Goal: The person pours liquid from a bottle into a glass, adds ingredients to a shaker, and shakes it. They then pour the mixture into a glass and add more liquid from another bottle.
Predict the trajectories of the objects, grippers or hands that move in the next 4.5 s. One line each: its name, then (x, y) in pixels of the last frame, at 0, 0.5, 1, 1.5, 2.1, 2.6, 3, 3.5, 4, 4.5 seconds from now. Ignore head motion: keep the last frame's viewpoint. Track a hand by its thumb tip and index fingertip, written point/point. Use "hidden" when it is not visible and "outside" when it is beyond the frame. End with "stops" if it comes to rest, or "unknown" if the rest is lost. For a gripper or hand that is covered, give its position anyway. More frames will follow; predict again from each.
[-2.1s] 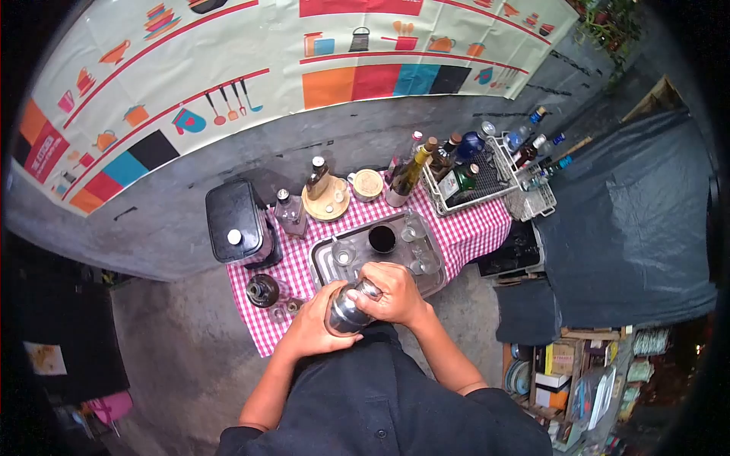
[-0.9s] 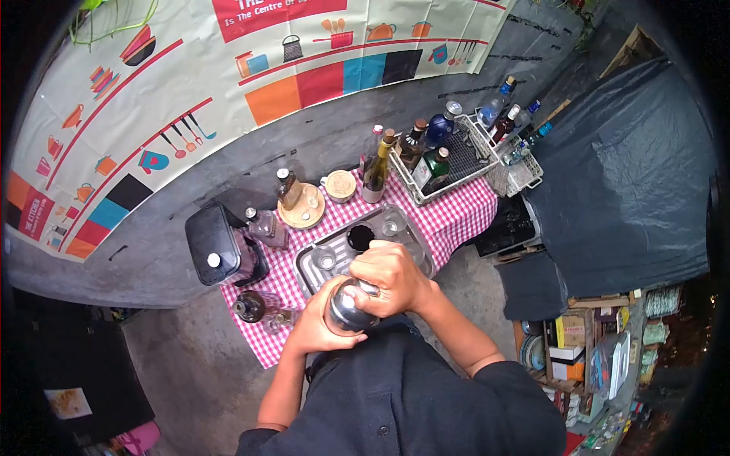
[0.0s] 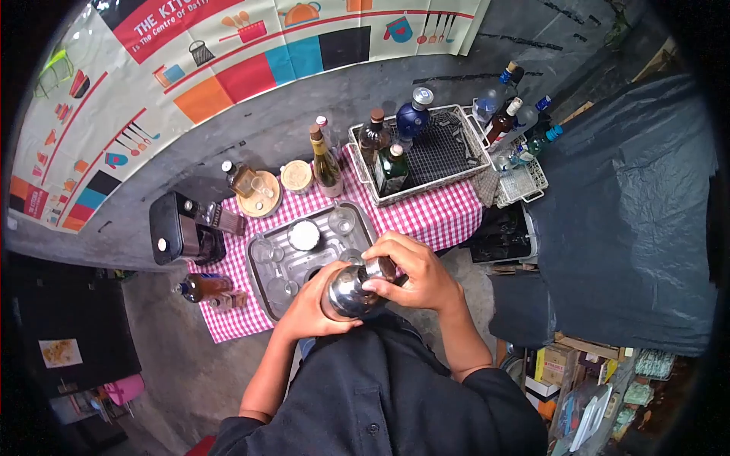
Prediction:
steel cocktail shaker cup: (340, 299) (317, 307) (314, 300) (343, 291) (230, 307) (256, 325) (288, 324) (292, 320) (293, 325) (294, 327)
steel shaker strainer lid: (356, 288) (317, 286) (315, 280) (355, 274) (229, 290) (254, 311) (283, 311) stops
small steel shaker cap: (380, 270) (409, 227) (397, 216) stops
left hand: (358, 324)/(348, 265) (341, 316)/(301, 273) (340, 311)/(296, 269) (363, 309)/(341, 256) (256, 323)/(222, 276) (250, 344)/(249, 297) (269, 310)/(265, 280) (280, 308)/(279, 276) (281, 312)/(277, 283) (282, 312)/(277, 283)
right hand: (367, 289)/(371, 258) (404, 234)/(408, 216) (405, 229)/(413, 205) (362, 313)/(363, 252) (228, 331)/(226, 272) (251, 334)/(253, 297) (288, 333)/(279, 297) (291, 327)/(277, 292) (292, 333)/(275, 295) (289, 336)/(277, 295)

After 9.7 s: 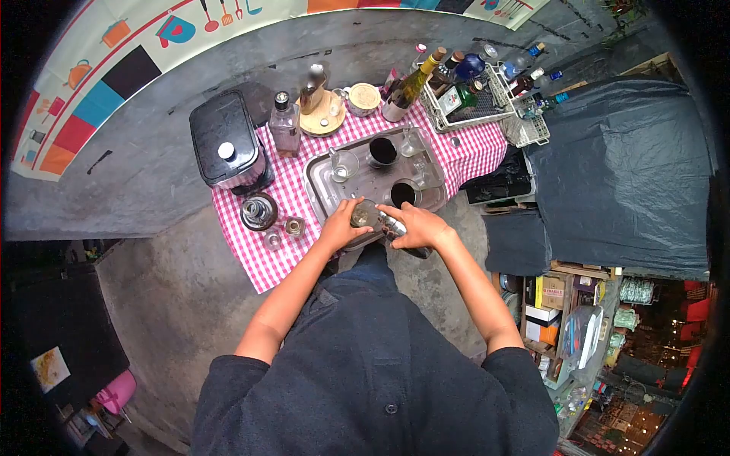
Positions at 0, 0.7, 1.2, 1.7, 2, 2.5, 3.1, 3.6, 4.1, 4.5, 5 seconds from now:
steel cocktail shaker cup: (409, 242) (406, 244) (405, 245) (406, 242) (404, 240) (399, 233) (394, 217) (392, 221) (391, 228) stops
steel shaker strainer lid: (390, 225) (386, 225) (384, 225) (382, 220) (380, 217) (375, 217) (369, 212) stops
right hand: (396, 246)/(378, 206) (390, 247)/(377, 207) (386, 246)/(378, 209) (383, 242)/(377, 208) (378, 236)/(377, 207) (375, 221)/(373, 207) (372, 196)/(369, 212) (370, 200)/(369, 215) (369, 213)/(381, 209) stops

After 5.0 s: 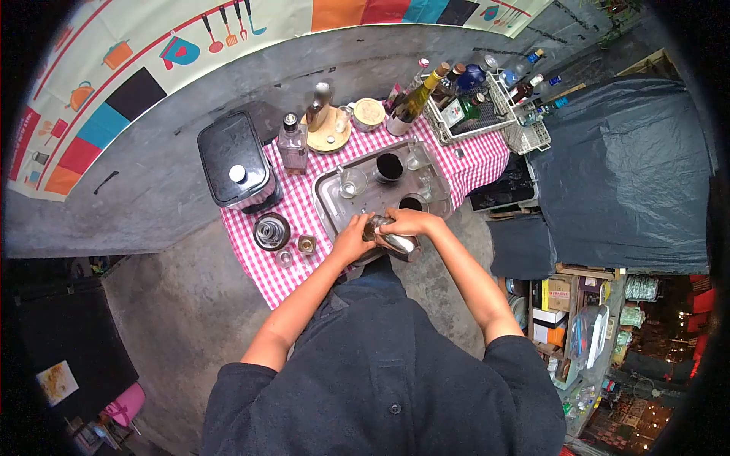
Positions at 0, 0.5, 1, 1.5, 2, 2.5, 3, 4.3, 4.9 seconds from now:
steel cocktail shaker cup: (399, 243) (407, 222) (410, 223) (414, 220) (426, 207) (443, 205) (434, 233) (347, 256) (366, 250)
steel shaker strainer lid: (381, 228) (399, 214) (416, 213) (422, 205) (434, 192) (454, 193) (448, 218) (367, 246) (393, 236)
small steel shaker cap: (459, 152) (459, 152) (459, 152) (459, 152) (457, 147) (475, 174) (469, 205) (384, 234) (413, 229)
left hand: (378, 242)/(373, 213) (383, 244)/(373, 212) (421, 248)/(393, 203) (433, 234)/(399, 198) (439, 223)/(415, 183) (453, 222)/(437, 181) (452, 252)/(433, 209) (361, 286)/(361, 232) (386, 277)/(359, 220)
right hand: (377, 233)/(389, 218) (403, 242)/(401, 205) (413, 242)/(409, 196) (459, 166)/(464, 148) (453, 158)/(452, 145) (478, 173)/(471, 164) (470, 207)/(459, 190) (378, 223)/(383, 224) (379, 259)/(380, 214)

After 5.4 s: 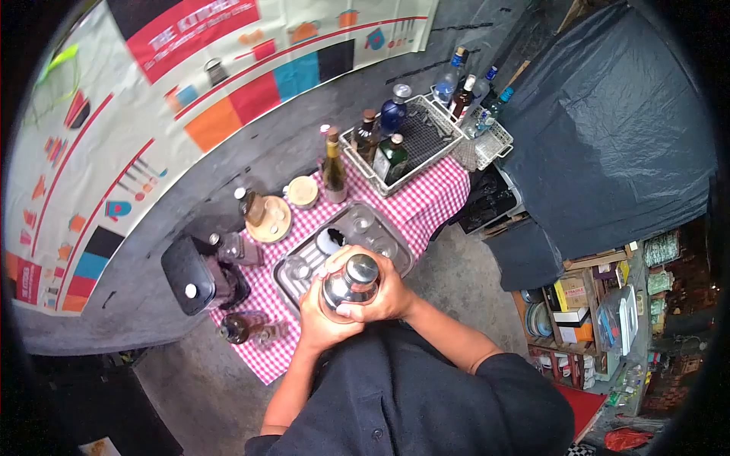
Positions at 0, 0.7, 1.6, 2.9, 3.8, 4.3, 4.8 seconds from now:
steel cocktail shaker cup: (341, 296) (430, 246) (381, 253) (397, 265) (300, 299) (312, 297) (300, 305)
steel shaker strainer lid: (354, 280) (480, 212) (422, 209) (415, 196) stops
small steel shaker cap: (362, 269) (486, 203) (425, 204) (417, 194) stops
left hand: (363, 312)/(340, 272) (468, 259)/(455, 227) (410, 264)/(391, 231) (412, 274)/(393, 237) (255, 338)/(245, 315) (244, 347)/(238, 329) (236, 357)/(233, 347)
right hand: (341, 314)/(335, 273) (475, 228)/(466, 206) (417, 210)/(427, 200) (411, 270)/(407, 231) (297, 319)/(286, 288) (308, 305)/(296, 292) (294, 329)/(284, 303)

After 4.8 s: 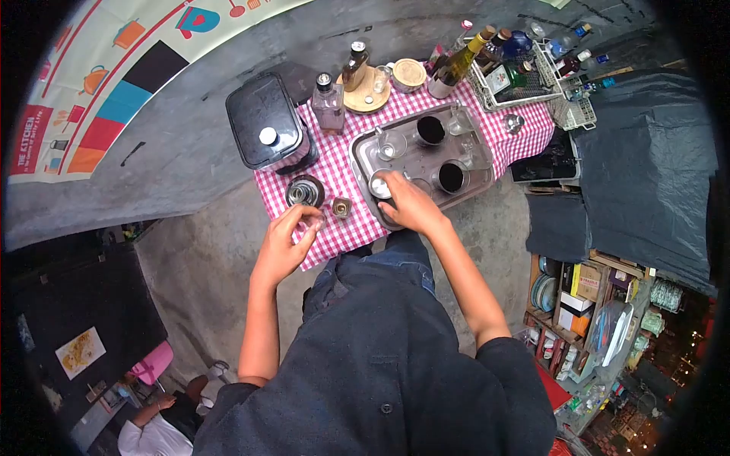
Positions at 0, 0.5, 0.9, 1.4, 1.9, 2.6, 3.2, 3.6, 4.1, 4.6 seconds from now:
clear shot glass: (316, 221) (316, 221) (316, 221) (316, 221) (313, 232) (263, 230) (276, 210) (278, 215) (278, 203) (267, 201)
left hand: (317, 227)/(316, 214) (319, 235)/(298, 221) (310, 229)/(279, 203) (301, 230)/(291, 205) (317, 250)/(313, 222) (277, 241)/(270, 224) (291, 214)/(282, 200) (295, 215)/(285, 200) (290, 197)/(277, 193) (277, 189)/(268, 190)
right hand: (383, 208)/(382, 176) (378, 243)/(372, 221) (362, 249)/(360, 226) (329, 241)/(325, 221) (319, 243)/(319, 233) (317, 219)/(305, 169) (324, 216)/(297, 173) (324, 211)/(296, 177) (324, 208)/(293, 179) (314, 210)/(284, 184)

